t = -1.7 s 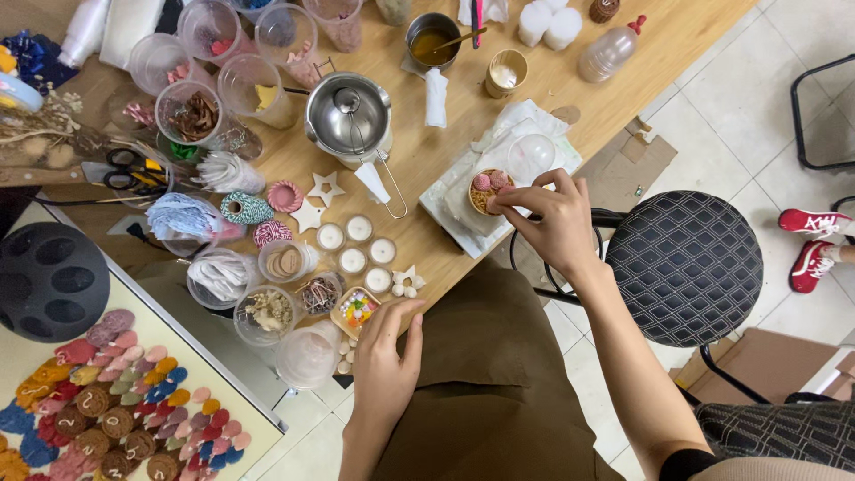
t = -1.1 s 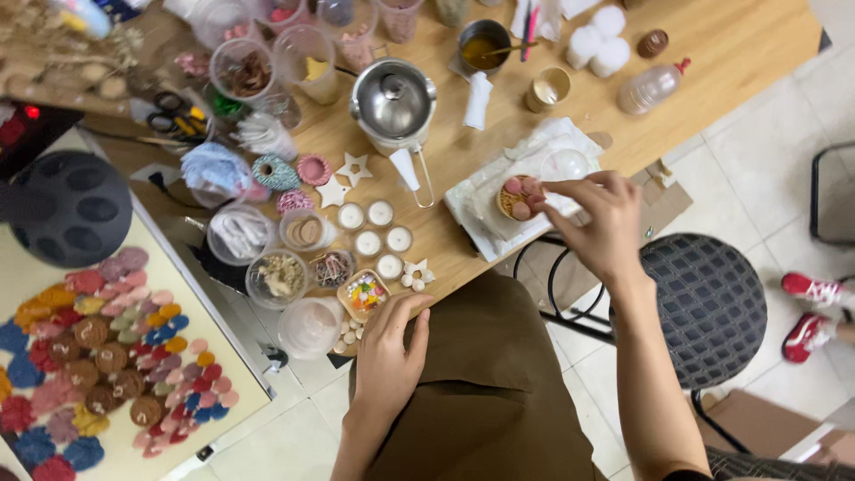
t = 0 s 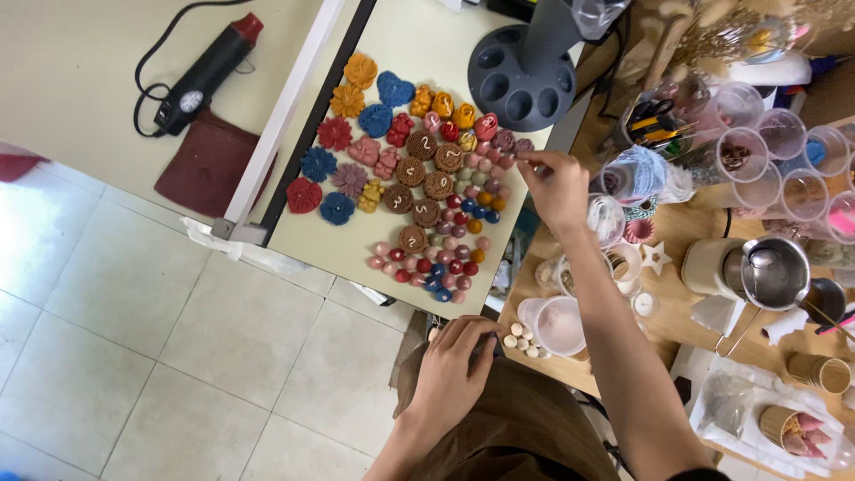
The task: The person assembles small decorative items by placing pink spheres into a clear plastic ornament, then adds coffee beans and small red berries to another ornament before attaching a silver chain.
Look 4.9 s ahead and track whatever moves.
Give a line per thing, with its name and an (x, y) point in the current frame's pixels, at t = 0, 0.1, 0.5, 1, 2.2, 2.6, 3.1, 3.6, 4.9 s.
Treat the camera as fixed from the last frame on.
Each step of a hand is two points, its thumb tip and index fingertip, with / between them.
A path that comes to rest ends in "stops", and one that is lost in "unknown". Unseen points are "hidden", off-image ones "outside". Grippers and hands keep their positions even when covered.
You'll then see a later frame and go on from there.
small paper cup of pink spheres: (788, 429) (788, 429) (788, 429) (788, 429) (788, 429) (788, 429) (788, 429) hidden (772, 398)
pink wax sphere: hidden hidden hidden hidden (447, 255) (644, 306) (808, 400) hidden (774, 389)
left hand: (492, 342)/(495, 330) (481, 338)/(484, 326) (446, 313)/(448, 299) (391, 296)/(393, 284) (429, 300)/(430, 287) (555, 326)/(558, 317) (761, 417)/(764, 373) (758, 402)/(761, 368) (765, 394)/(771, 373)
right hand: (521, 163)/(525, 152) (514, 159)/(514, 149) (482, 151)/(480, 137) (484, 142)/(485, 132) (456, 260)/(456, 252) (667, 323)/(661, 317) (824, 414)/(828, 404) (797, 397)/(799, 392) (798, 398)/(803, 385)

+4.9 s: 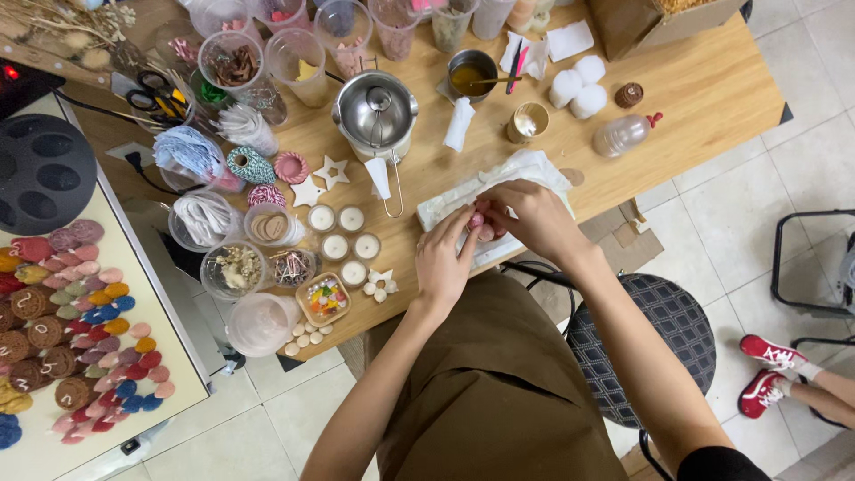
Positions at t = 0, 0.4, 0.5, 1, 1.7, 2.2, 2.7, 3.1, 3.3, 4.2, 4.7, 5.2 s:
small paper cup of pink spheres: (488, 224) (484, 226) (487, 221) (486, 222) (501, 206) (497, 206) stops
small round tan tag: (572, 176) (572, 176) (572, 176) (572, 176) (572, 168) (575, 162) (564, 161) (576, 169) (577, 171) (509, 194) (483, 204) (483, 201)
left hand: (477, 228)/(471, 206) (474, 229)/(467, 208) (476, 232)/(465, 203) (513, 236)/(450, 188) (514, 230)/(470, 176) (510, 232)/(469, 174) (504, 236)/(462, 172) (495, 236)/(469, 171) (495, 235)/(469, 170) (502, 232)/(473, 166) stops
right hand: (489, 214)/(483, 199) (485, 213)/(479, 194) (518, 203)/(511, 174) (594, 190)/(598, 165) (562, 180)/(565, 159) (561, 170)/(569, 156) (570, 162)/(572, 158) (586, 168)/(582, 157) (593, 165)/(586, 162) (518, 187)/(514, 177) (508, 202)/(508, 192) (504, 202)/(500, 189)

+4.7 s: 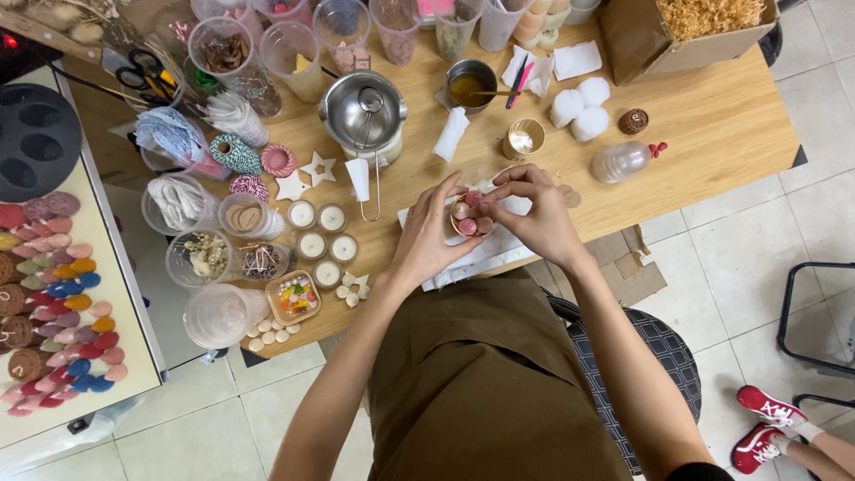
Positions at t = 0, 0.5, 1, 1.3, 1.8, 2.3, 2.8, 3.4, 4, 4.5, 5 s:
clear plastic dome lid: (517, 212) (517, 212) (517, 212) (517, 212) (517, 212) (517, 212) (518, 218) (527, 219) (569, 186) (530, 205) (468, 214)
left hand: (481, 242)/(455, 168) (479, 240)/(456, 167) (482, 244)/(458, 167) (487, 244)/(465, 170) (491, 252)/(463, 179) (482, 254)/(453, 177) (472, 253)/(449, 183) (480, 243)/(463, 172) (480, 239)/(465, 186) (464, 248)/(444, 191) (435, 230)/(441, 216)
right hand: (487, 211)/(488, 200) (482, 211)/(479, 196) (489, 206)/(488, 189) (488, 203)/(488, 187) (548, 180)/(547, 171) (649, 173)/(672, 138) (510, 239)/(511, 180) (517, 243)/(521, 175) (553, 191)/(573, 156) (512, 229)/(529, 172) (458, 234)/(458, 183)

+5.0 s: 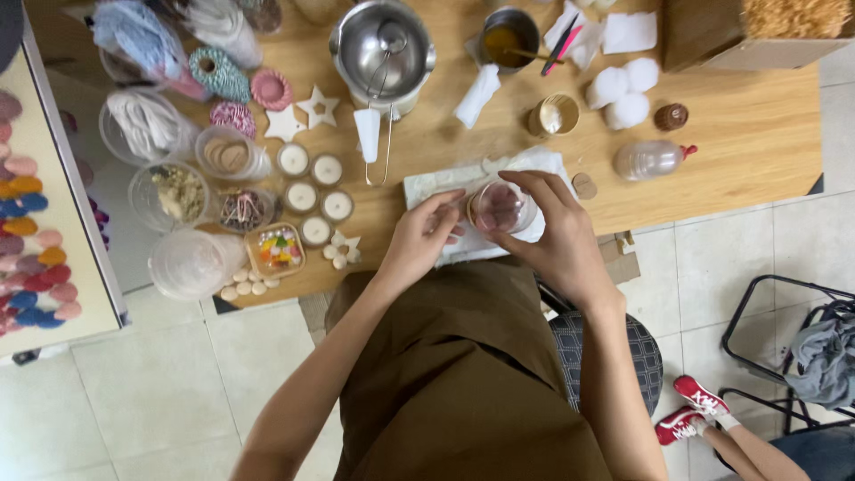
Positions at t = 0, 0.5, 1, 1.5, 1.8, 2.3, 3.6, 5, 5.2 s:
small paper cup of pink spheres: (492, 210) (482, 217) (477, 215) (476, 213) (476, 214) (474, 212) (515, 215) stops
clear plastic dome lid: (504, 208) (484, 213) (483, 213) (480, 211) (480, 212) (478, 212) (506, 213) stops
left hand: (455, 212)/(463, 196) (454, 213)/(466, 200) (456, 219)/(463, 200) (460, 227)/(460, 205) (460, 228)/(459, 206) (465, 235)/(465, 168) (514, 236)/(510, 183) stops
right hand: (491, 233)/(505, 174) (476, 240)/(482, 184) (472, 237)/(475, 183) (470, 238)/(474, 182) (469, 240)/(471, 182) (475, 236)/(479, 183) (508, 257)/(551, 194) (529, 216)/(518, 206) (528, 211)/(516, 207)

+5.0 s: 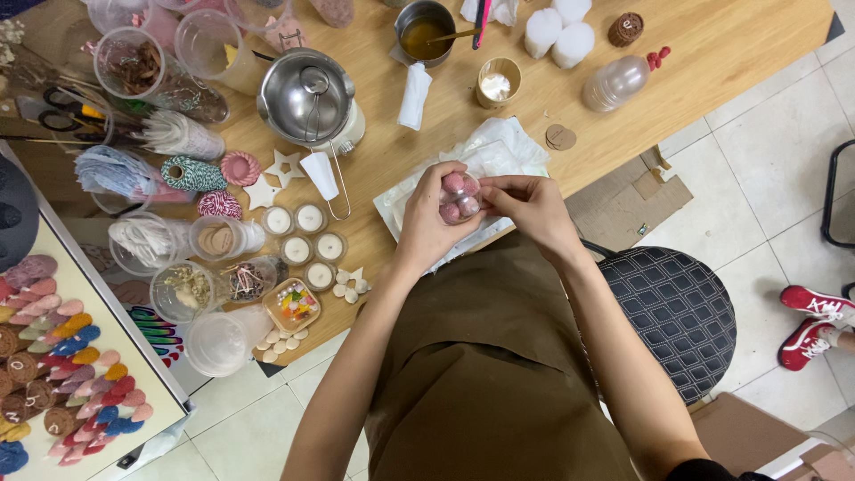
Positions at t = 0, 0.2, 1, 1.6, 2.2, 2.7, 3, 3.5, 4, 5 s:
clear plastic cup of brown ribbons: (132, 64) (132, 64) (132, 64) (132, 64) (132, 64) (132, 64) (132, 64) (132, 64) (132, 64) (128, 30)
left hand: (482, 215)/(461, 168) (482, 214)/(460, 168) (480, 219)/(449, 157) (469, 225)/(436, 169) (472, 234)/(439, 168) (467, 226)/(422, 162) (448, 221)/(416, 175) (387, 192)/(386, 175) (385, 162)/(366, 150) (285, 272)/(278, 265)
right hand: (488, 189)/(479, 184) (487, 185)/(478, 185) (484, 184)/(477, 181) (470, 215)/(462, 161) (470, 223)/(450, 168) (482, 223)/(465, 145) (528, 186)/(520, 114) (501, 85)/(475, 70) outside (195, 63)/(155, 31)

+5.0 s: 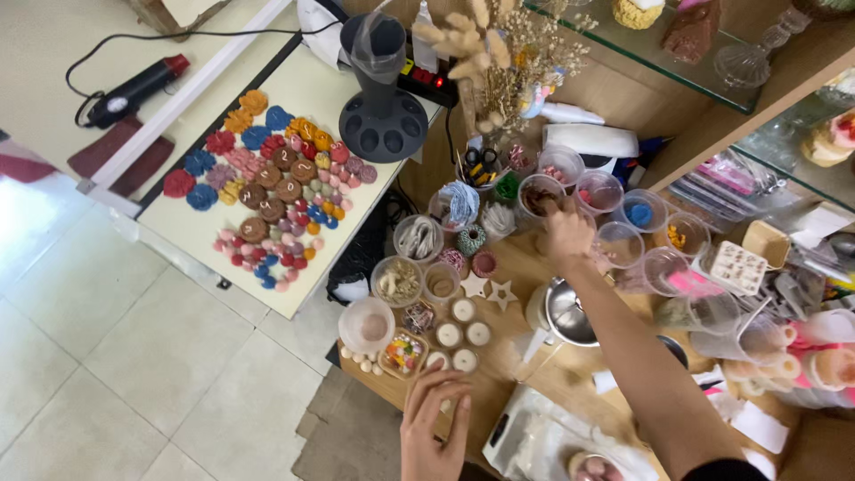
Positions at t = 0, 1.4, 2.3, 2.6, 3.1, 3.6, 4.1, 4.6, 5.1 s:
clear plastic cup of brown ribbons: (541, 198) outside outside outside outside outside outside outside outside
left hand: (463, 398)/(466, 390) outside outside outside outside outside outside outside outside
right hand: (537, 231)/(545, 206) outside outside outside outside outside outside outside outside

